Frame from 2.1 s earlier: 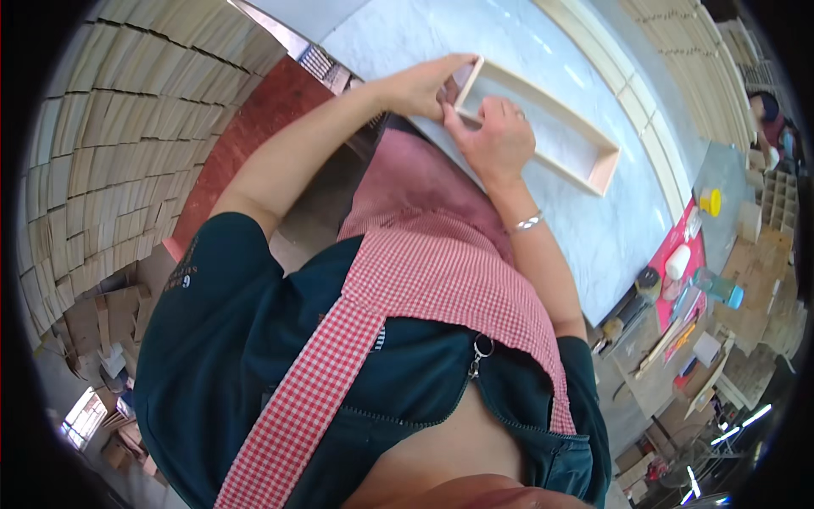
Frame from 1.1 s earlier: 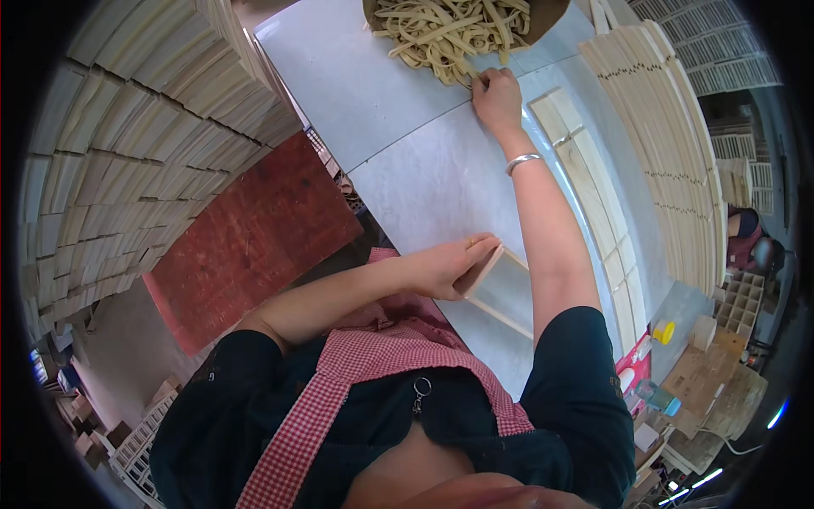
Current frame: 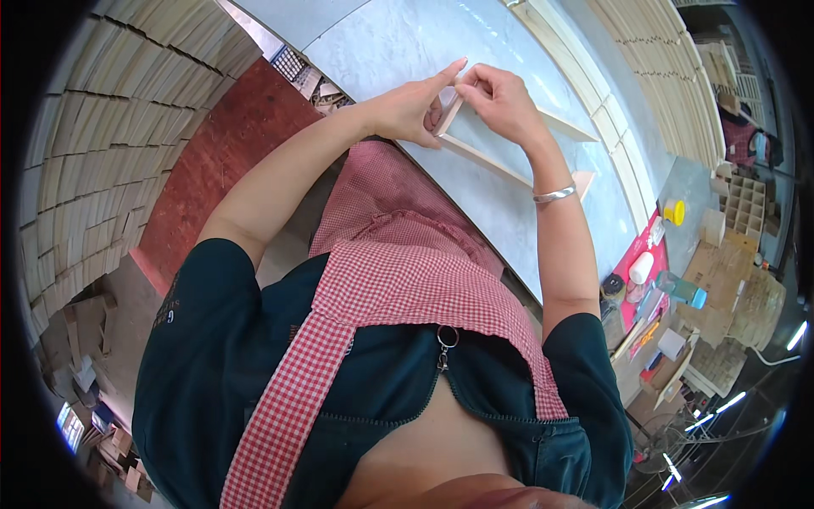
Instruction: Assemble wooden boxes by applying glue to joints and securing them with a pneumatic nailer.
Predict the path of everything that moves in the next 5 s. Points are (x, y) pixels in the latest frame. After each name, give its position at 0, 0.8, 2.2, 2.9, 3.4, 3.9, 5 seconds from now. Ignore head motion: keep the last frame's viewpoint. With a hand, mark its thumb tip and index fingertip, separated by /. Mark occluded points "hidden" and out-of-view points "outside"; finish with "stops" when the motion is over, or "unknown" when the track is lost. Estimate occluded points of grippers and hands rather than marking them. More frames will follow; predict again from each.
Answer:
rectangular wooden box frame: (515, 144) (527, 144) (532, 138) (516, 150) (516, 138) (548, 165) (545, 142)
tan rubber band: (457, 83) (513, 140) (522, 156) (501, 167) (505, 154) (505, 154) (521, 158)
left hand: (431, 144)/(458, 73) (456, 139)/(485, 86) (457, 129)/(489, 79) (447, 119)/(448, 118) (446, 103)/(437, 109) (495, 128)/(477, 132) (482, 115)/(480, 107)
right hand: (465, 89)/(467, 94) (497, 192)/(498, 185) (601, 154)/(592, 153) (572, 196)/(567, 190) (572, 176)/(571, 178) (478, 133)/(498, 138) (590, 196)/(585, 197)

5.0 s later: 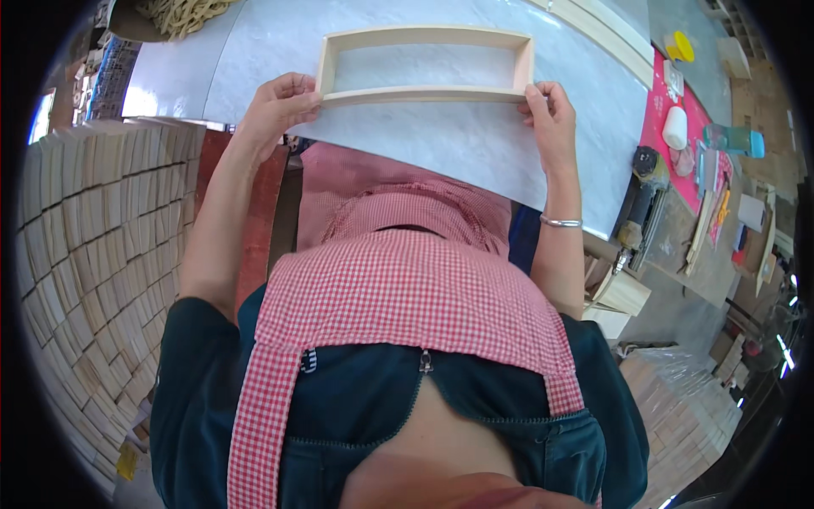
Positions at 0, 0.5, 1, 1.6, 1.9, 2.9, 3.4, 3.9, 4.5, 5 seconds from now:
rectangular wooden box frame: (426, 66) (441, 94) (479, 76) (474, 106) (474, 106) (467, 98) (464, 91) stops
white glue bottle with red nozzle: (675, 127) (675, 127) (675, 127) (675, 127) (675, 127) (675, 127) (698, 159) (558, 110) (424, 127) (429, 86)
left hand: (317, 97)/(317, 88) (300, 67)/(316, 72) (372, 74)/(378, 56) (350, 115)/(350, 101) (345, 111)/(353, 114) (363, 87)/(367, 88) (438, 172)/(452, 141) (438, 185)/(450, 152) (450, 193)/(455, 162) (457, 196)/(462, 164)
right hand: (529, 91)/(526, 97) (585, 94)/(567, 91) (578, 133)/(571, 119) (632, 130)/(644, 122) (653, 114)/(655, 109) (586, 116)/(584, 111) (685, 149)/(699, 162) (559, 134)/(591, 119) (412, 149)/(443, 107) (412, 106)/(446, 65)

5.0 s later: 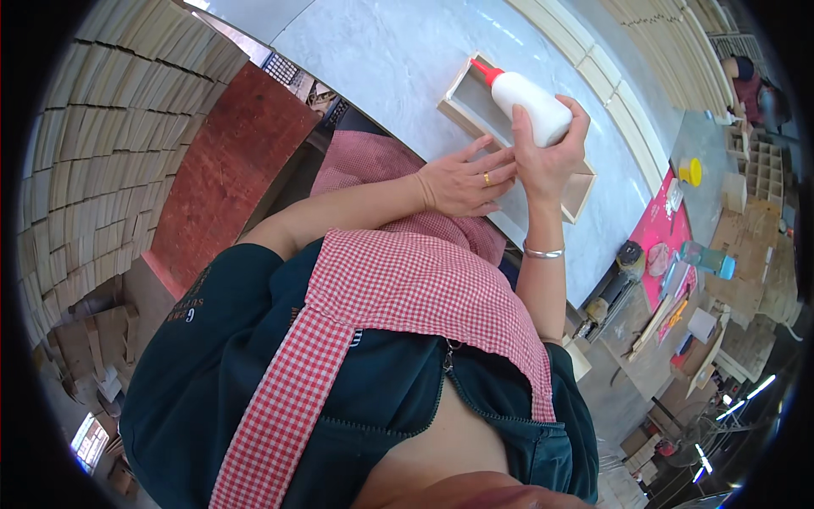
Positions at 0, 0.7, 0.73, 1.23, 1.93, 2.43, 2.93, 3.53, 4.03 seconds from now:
white glue bottle with red nozzle: (528, 106) (578, 143) (581, 147) (615, 197) (617, 228) (593, 222) (528, 144) (565, 198) (594, 244)
left hand: (496, 204)/(512, 179) (500, 198)/(515, 172) (500, 197)/(515, 172) (501, 191)/(517, 166) (506, 183)/(519, 160) (505, 184)/(522, 168) (497, 193)/(511, 177) (505, 190)/(516, 172) (506, 186)/(518, 167)
right hand: (518, 113)/(558, 98) (565, 146)/(603, 140) (568, 149)/(606, 145) (605, 195)/(635, 200) (609, 227)/(635, 233) (584, 225)/(610, 226) (520, 150)/(555, 142) (556, 201)/(590, 199) (587, 243)/(614, 248)

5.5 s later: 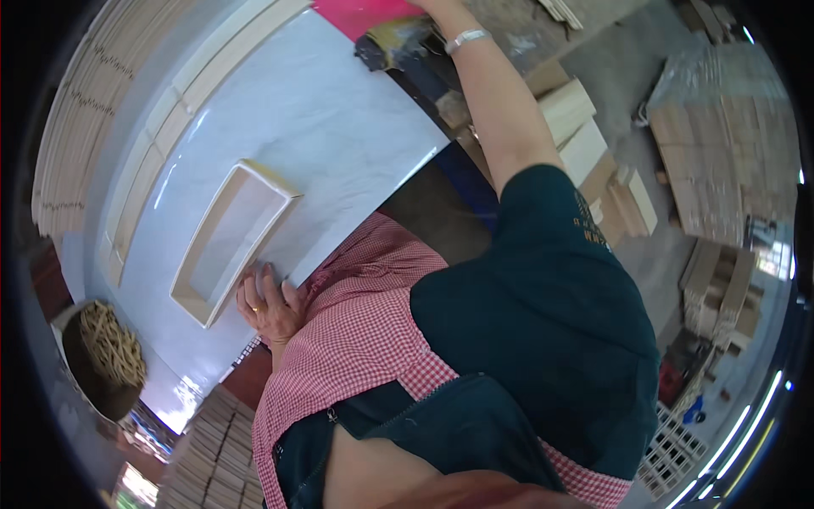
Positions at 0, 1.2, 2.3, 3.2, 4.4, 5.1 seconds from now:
rectangular wooden box frame: (232, 241) (232, 241) (232, 241) (232, 241) (272, 279) (276, 287)
thin wooden panel: hidden (618, 103) (240, 348) (239, 331) (237, 308) (240, 320)
left hand: (287, 283)/(269, 268) (292, 332)/(273, 321) (244, 374)/(234, 367) (236, 372)/(232, 367) (228, 359)/(224, 356) (230, 365)/(226, 358)
right hand: outside (578, 119)/(617, 120) (276, 328)/(227, 326) (284, 297)/(235, 293) (312, 261)/(316, 261) (318, 282)/(321, 280)

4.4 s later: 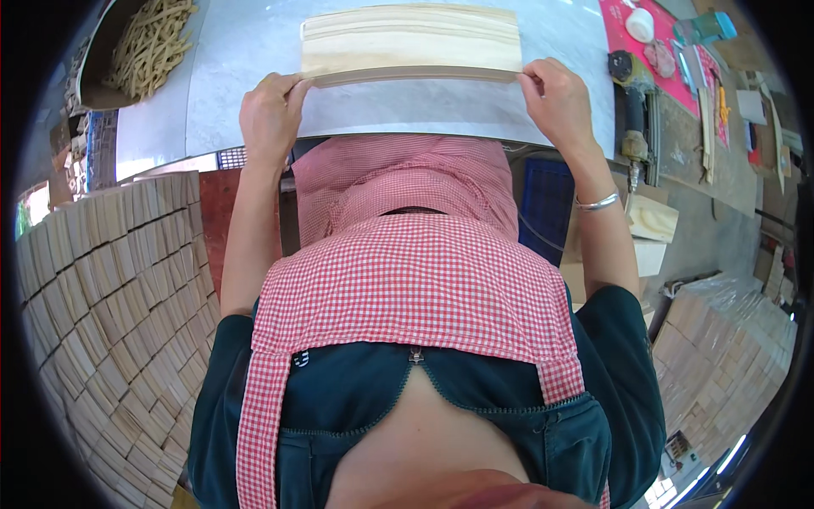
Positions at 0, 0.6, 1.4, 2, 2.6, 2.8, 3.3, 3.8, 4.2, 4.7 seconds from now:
rectangular wooden box frame: (415, 74) (412, 80) (406, 62) (399, 68) (397, 59) stops
thin wooden panel: (411, 38) (404, 47) (403, 42) (404, 44) (391, 22) (388, 22) (398, 19) (384, 32) (379, 39) (385, 40)
left hand: (307, 81)/(302, 78) (298, 91)/(297, 84) (368, 137)/(390, 126) (272, 3)/outside (289, 73)/(285, 65) (289, 73)/(286, 66) (296, 72)/(289, 63) (288, 79)/(282, 72) (279, 79)/(286, 76) (295, 85)/(297, 71)
right hand: (527, 78)/(530, 82) (531, 91)/(535, 92) (445, 12)/(449, 1) (461, 135)/(455, 127) (500, 60)/(508, 37) (496, 57)/(504, 37) (507, 54)/(512, 37) (507, 68)/(509, 60) (508, 71)/(510, 66) (513, 75)/(513, 73)

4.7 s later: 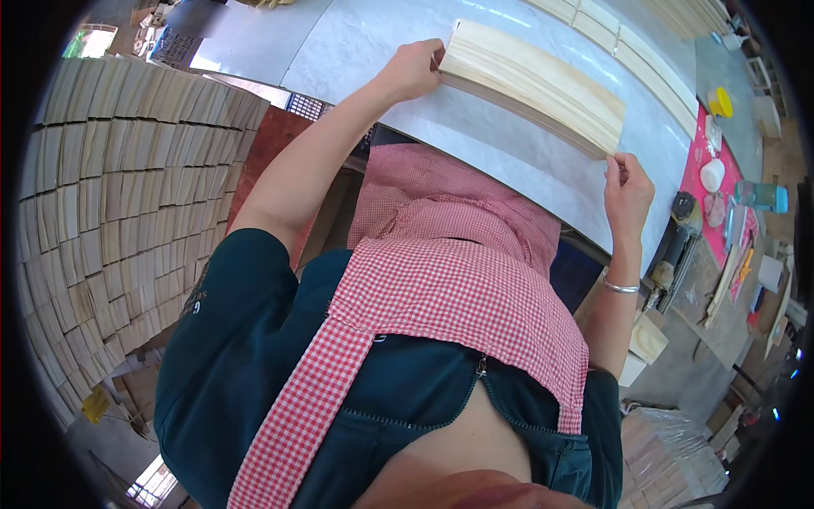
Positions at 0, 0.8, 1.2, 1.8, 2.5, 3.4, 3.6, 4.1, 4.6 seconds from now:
thin wooden panel: (534, 84) (546, 74) (555, 72) (568, 72) (598, 68) (558, 57) (542, 54) (513, 57) (511, 64)
yellow and black pneumatic nailer: (677, 235) (677, 235) (677, 235) (677, 235) (677, 235) (677, 235) (679, 191) (658, 189) (632, 174)
left hand: (434, 73)/(440, 62) (446, 62)/(438, 54) (448, 53)/(439, 48) (456, 46)/(448, 44) (597, 103)/(607, 65) (584, 104)/(592, 69) (580, 101)/(579, 68) (564, 111)/(558, 85) (569, 124)/(557, 100)
right hand: (611, 163)/(612, 162) (612, 148)/(614, 150) (617, 147)/(618, 152) (626, 140)/(627, 145) (634, 138)/(635, 138) (678, 161)/(693, 156) (675, 183)/(691, 190) (646, 190)/(648, 200) (622, 179)/(623, 192)

